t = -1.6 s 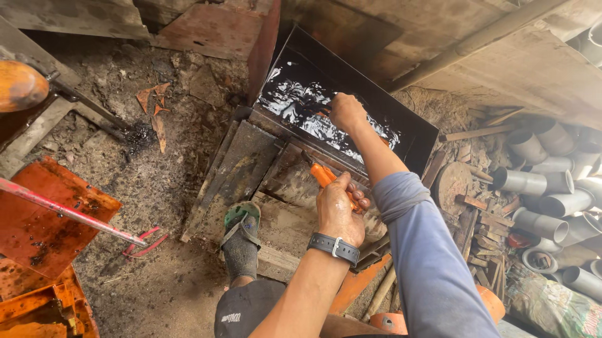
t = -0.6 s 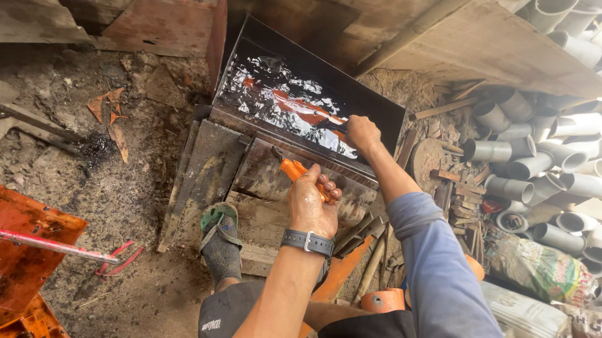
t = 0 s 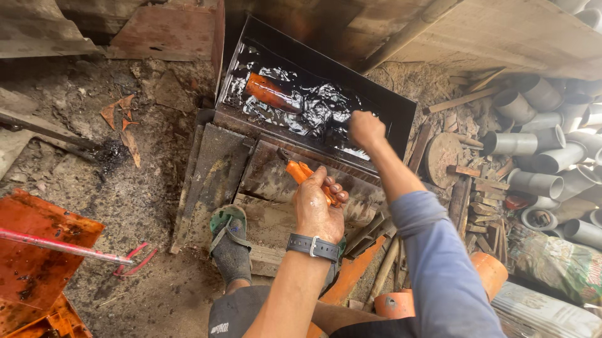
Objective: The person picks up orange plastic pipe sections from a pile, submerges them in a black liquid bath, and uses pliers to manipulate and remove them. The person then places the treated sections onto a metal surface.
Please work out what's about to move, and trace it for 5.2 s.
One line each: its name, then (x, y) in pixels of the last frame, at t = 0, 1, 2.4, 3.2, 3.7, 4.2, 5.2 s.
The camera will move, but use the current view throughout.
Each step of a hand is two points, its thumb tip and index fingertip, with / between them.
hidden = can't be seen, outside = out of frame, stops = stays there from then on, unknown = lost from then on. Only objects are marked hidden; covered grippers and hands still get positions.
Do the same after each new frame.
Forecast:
orange plastic pipe section: (287, 101) (303, 110) (296, 120) (288, 117) (281, 113) (280, 109) (291, 108)
black metal tongs: hidden hidden (340, 124) hidden hidden (312, 111) (310, 108)
right hand: (356, 128)/(357, 128) (362, 108)/(358, 108) (370, 136)/(362, 132) (349, 118)/(350, 102) (343, 117)/(349, 98) (335, 117)/(340, 114) (345, 110)/(348, 105)

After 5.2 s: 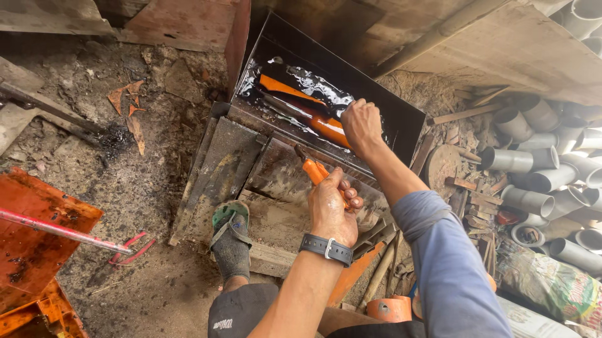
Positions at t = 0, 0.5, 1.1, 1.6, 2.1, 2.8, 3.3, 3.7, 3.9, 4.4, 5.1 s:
orange plastic pipe section: (304, 109) (304, 114) (323, 107) (310, 103) (315, 114) (316, 110) (324, 127) (326, 127) (330, 127) (338, 121) (334, 107)
orange-handled pliers: (315, 170) (310, 166) (311, 173) (311, 172) (309, 169) (319, 161) (318, 162) (319, 158) (316, 143) (338, 138) (345, 132)
black metal tongs: (322, 111) (320, 109) (373, 106) (355, 112) (332, 112) (357, 123) (373, 141) (376, 153) (376, 164) (360, 213) (344, 174)
left hand: (337, 169)/(336, 178) (332, 166)/(331, 174) (330, 172)/(330, 176) (330, 170)/(330, 175) (328, 167)/(329, 174) (339, 174)/(334, 170) (330, 168)/(326, 162) (329, 166)/(327, 160) (332, 161)/(322, 143) (343, 165)/(338, 142) (354, 163)/(346, 136)
right hand: (357, 116)/(361, 112) (340, 120)/(342, 120) (394, 106)/(399, 105) (381, 127)/(382, 117) (343, 118)/(353, 118) (372, 142)/(381, 128) (408, 160)/(403, 137) (414, 172)/(403, 143) (407, 184)/(400, 167) (354, 253)/(346, 238) (327, 203)/(329, 192)

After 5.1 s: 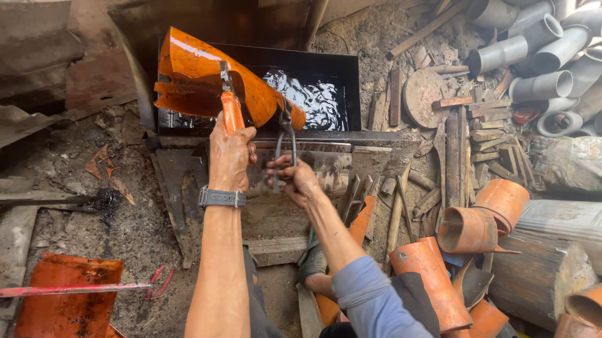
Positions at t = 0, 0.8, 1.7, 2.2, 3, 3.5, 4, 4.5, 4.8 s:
orange plastic pipe section: (224, 84) (203, 59) (187, 63) (195, 66) (202, 64) (209, 68) (210, 72) (213, 72) (204, 67)
orange-handled pliers: (230, 103) (211, 92) (202, 100) stops
black metal tongs: (285, 139) (287, 116) (286, 112) (290, 115) (295, 112) stops
left hand: (252, 128)/(239, 106) (240, 124)/(218, 92) (233, 132)/(210, 100) (235, 129)/(218, 99) stops
right hand: (282, 172)/(279, 161) (289, 147)/(285, 143) (295, 149)/(291, 146) (298, 151)/(293, 148) (302, 151)/(298, 147) (303, 150)/(300, 147) stops

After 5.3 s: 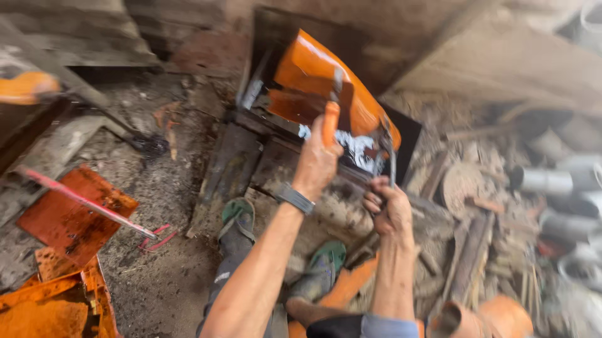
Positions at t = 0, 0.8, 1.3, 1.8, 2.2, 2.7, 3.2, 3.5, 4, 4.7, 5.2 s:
orange plastic pipe section: (329, 92) (187, 174) outside outside outside (28, 255) (35, 257) (33, 260) (32, 266) (34, 263) (31, 261)
orange-handled pliers: (332, 113) (138, 220) outside outside outside outside outside outside outside outside outside
black metal tongs: (388, 155) (303, 177) outside (88, 243) (127, 246) (142, 248) (142, 254) (142, 253) (146, 252) (150, 249) (141, 251)
left hand: (337, 148)/(335, 123) (171, 252)/(161, 221) outside outside outside outside outside outside outside outside outside
right hand: (379, 189)/(380, 185) (323, 220)/(317, 216) outside (147, 273)/(137, 277) (176, 270)/(169, 275) (186, 271)/(182, 276) (189, 277)/(182, 282) (188, 275)/(182, 280) (192, 273)/(186, 278) (197, 270)/(191, 276) (189, 281)/(186, 282)

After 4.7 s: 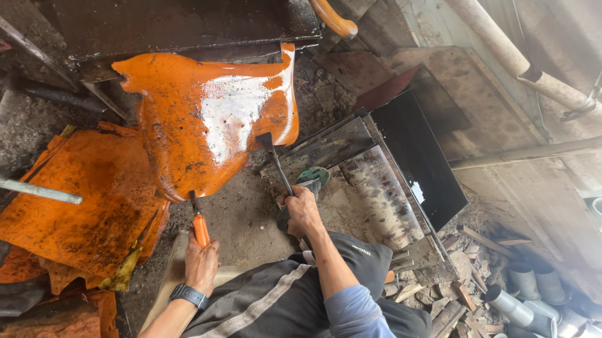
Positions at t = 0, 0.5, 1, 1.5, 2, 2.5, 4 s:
orange plastic pipe section: (213, 116) (217, 115) (196, 108) (200, 88) (201, 55) (202, 45) (185, 34)
orange-handled pliers: (199, 224) (202, 222) (196, 218) (197, 178) (173, 112) (173, 87) (174, 76)
black metal tongs: (276, 165) (284, 161) (278, 146) (285, 112) (272, 85) (267, 74) (239, 81)
left hand: (217, 243)/(204, 227) (216, 240)/(207, 232) (215, 232)/(195, 218) (203, 205)/(179, 185) (199, 133)/(180, 117) (196, 107)/(183, 94) (196, 98)/(177, 80)
right hand: (291, 201)/(283, 202) (296, 201)/(291, 201) (296, 182)/(289, 182) (298, 152)/(291, 152) (278, 125)/(271, 119) (270, 106)/(263, 101) (242, 124)/(235, 120)

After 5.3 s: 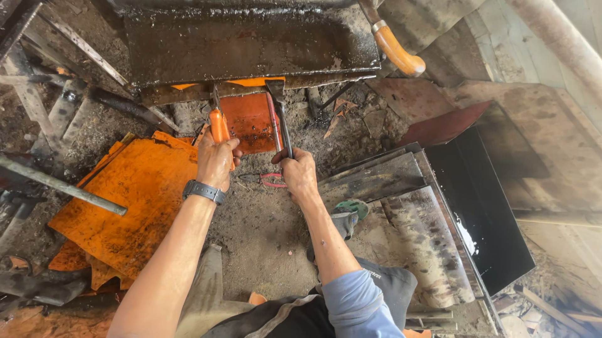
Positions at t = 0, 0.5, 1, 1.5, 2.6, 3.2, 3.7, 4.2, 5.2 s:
orange plastic pipe section: (233, 84) (247, 84) (250, 80) (252, 79) (240, 74) stops
orange-handled pliers: (218, 120) (242, 129) (242, 136) (240, 147) (336, 198) (400, 244) (400, 243) (398, 245) (399, 230)
black metal tongs: (280, 117) (273, 120) (277, 118) (276, 120) (332, 165) (400, 210) (397, 210) (397, 211) (396, 198)
red and silver metal lever rod: (274, 124) (274, 124) (274, 124) (274, 124) (274, 124) (271, 119) (269, 123) (290, 120) (269, 119)
left hand: (236, 139)/(230, 130) (255, 149)/(248, 135) (257, 157)/(249, 147) (253, 167)/(249, 153) (320, 203)/(329, 204) (281, 150)/(281, 155) (276, 159)/(272, 160) (296, 143)/(293, 147) (279, 158)/(275, 155)
right hand: (287, 164)/(277, 162) (280, 164)/(271, 161) (281, 162)/(273, 160) (279, 163)/(270, 162) (336, 198)/(331, 194) (403, 239)/(396, 238) (402, 239)/(392, 238) (401, 236)/(390, 235) (401, 226)/(391, 226)

